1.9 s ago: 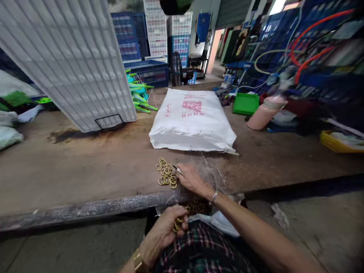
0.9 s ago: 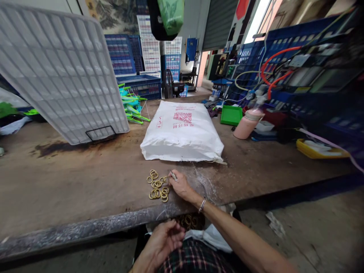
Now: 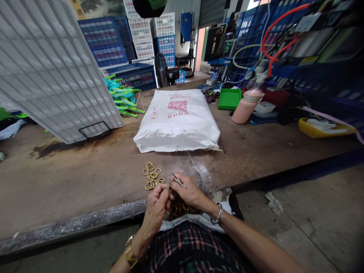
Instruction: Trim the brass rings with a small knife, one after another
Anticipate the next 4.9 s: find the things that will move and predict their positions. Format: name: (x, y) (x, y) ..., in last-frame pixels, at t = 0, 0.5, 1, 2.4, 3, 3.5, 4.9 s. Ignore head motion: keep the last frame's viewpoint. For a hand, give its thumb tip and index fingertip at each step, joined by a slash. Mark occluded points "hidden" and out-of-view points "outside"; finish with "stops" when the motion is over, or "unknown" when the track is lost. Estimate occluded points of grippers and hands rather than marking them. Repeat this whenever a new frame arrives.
small knife with pale handle: (177, 180) (177, 185) (171, 190) (164, 175) (165, 181) (168, 181) (159, 168)
brass ring: hidden hidden hidden (159, 173) (158, 183) (161, 187) (148, 207)
left hand: (170, 186)/(171, 193) (165, 187)/(166, 194) (163, 188)/(165, 195) (152, 186)/(153, 193) (156, 183)/(157, 191) (160, 187)/(162, 195) (152, 191)/(154, 195)
right hand: (171, 183)/(173, 188) (173, 185)/(173, 191) (175, 195)/(169, 196) (164, 178)/(162, 178) (162, 182)/(161, 185) (161, 183)/(165, 190) (159, 170)/(160, 169)

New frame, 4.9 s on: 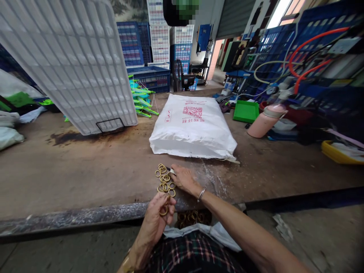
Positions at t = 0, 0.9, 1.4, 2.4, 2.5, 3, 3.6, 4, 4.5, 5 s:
small knife with pale handle: (171, 171) (179, 182) (180, 189) (168, 165) (165, 166) (173, 168) (174, 180) (179, 183) (171, 192) (171, 168)
brass ring: hidden hidden hidden hidden hidden (165, 176) (167, 185) (169, 185) (166, 189) (158, 197)
left hand: (168, 194)/(168, 198) (170, 186)/(170, 192) (171, 189)/(170, 194) (160, 193)/(162, 195) (157, 192)/(159, 194) (162, 186)/(161, 180) (169, 186)/(169, 190) (168, 187)/(167, 193) (168, 189)/(167, 194) (158, 195)/(159, 202)
right hand: (171, 173)/(172, 172) (172, 183)/(173, 188) (176, 189)/(175, 192) (167, 168)/(167, 168) (165, 168)/(165, 168) (169, 175)/(168, 173) (166, 185)/(170, 189) (174, 184)/(172, 188) (176, 193)/(171, 191) (174, 172)/(171, 170)

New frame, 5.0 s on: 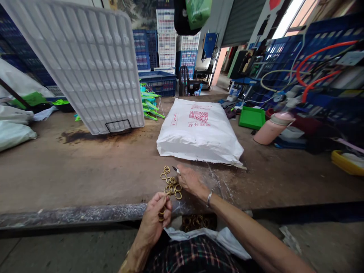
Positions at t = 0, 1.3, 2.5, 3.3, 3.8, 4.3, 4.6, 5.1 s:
small knife with pale handle: (177, 171) (178, 177) (180, 186) (167, 166) (169, 170) (175, 179) (180, 172) (180, 176)
brass ring: hidden (170, 179) (178, 181) hidden hidden hidden hidden hidden
handful of brass rings: (162, 215) hidden hidden (157, 198) hidden hidden hidden hidden
left hand: (167, 197)/(167, 203) (170, 179)/(169, 186) (179, 179)/(176, 187) (160, 183)/(159, 187) unknown
right hand: (180, 175)/(177, 173) (171, 176)/(173, 182) (183, 188)/(178, 188) (167, 168)/(168, 165) (170, 172)/(166, 172) (168, 178)/(170, 182) (173, 176)/(175, 183) (172, 177)/(174, 182)

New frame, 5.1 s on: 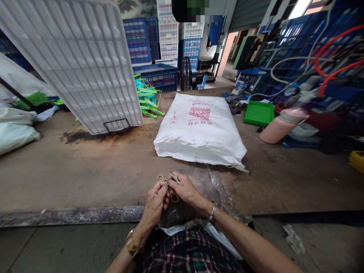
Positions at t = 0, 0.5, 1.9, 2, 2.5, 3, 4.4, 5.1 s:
small knife with pale handle: (176, 179) (172, 186) (161, 171) (163, 173) (161, 183) (165, 179) (185, 203) (182, 207)
brass ring: hidden hidden hidden hidden hidden (156, 187) (179, 203) (178, 203)
handful of brass rings: hidden hidden (139, 200) (142, 199) (145, 197) (148, 195) hidden (169, 216)
left hand: (168, 184)/(169, 189) (166, 182)/(166, 188) (142, 187)/(144, 185) (142, 186)/(144, 188) (151, 183)/(154, 188) (155, 185)/(160, 188) (178, 205)/(177, 210) (181, 209)/(179, 214)
right hand: (167, 180)/(170, 185) (175, 189)/(170, 190) (161, 176)/(164, 175) (162, 176)/(164, 176) (157, 185)/(157, 184) (157, 181)/(164, 195) (188, 209)/(179, 207) (188, 211)/(181, 208)

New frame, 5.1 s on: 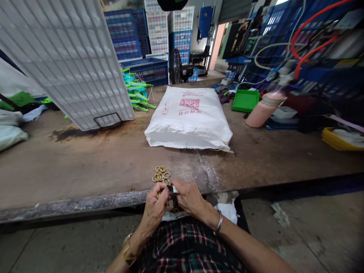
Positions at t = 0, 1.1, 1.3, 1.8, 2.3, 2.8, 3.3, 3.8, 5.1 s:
small knife with pale handle: (173, 189) (168, 171) (173, 172) (173, 179) (174, 183) (171, 188) (170, 180) (169, 178) hidden
brass ring: hidden hidden (167, 175) (165, 184) (166, 184) (166, 183) hidden hidden hidden
handful of brass rings: (159, 195) (153, 202) (153, 200) (154, 192) (160, 202) (165, 211) (170, 220) hidden hidden
left hand: (170, 187)/(168, 193) (158, 189)/(159, 189) (161, 187)/(158, 187) (166, 184)/(166, 188) (164, 184)/(164, 190) (164, 186)/(163, 194) (177, 204)/(180, 206) (183, 205)/(184, 202) unknown
right hand: (179, 192)/(172, 190) (170, 175)/(169, 171) (171, 174)/(169, 174) (166, 181)/(168, 184) (172, 184)/(169, 187) (176, 190)/(171, 186) (170, 183)/(170, 180) (169, 181)/(169, 179) unknown

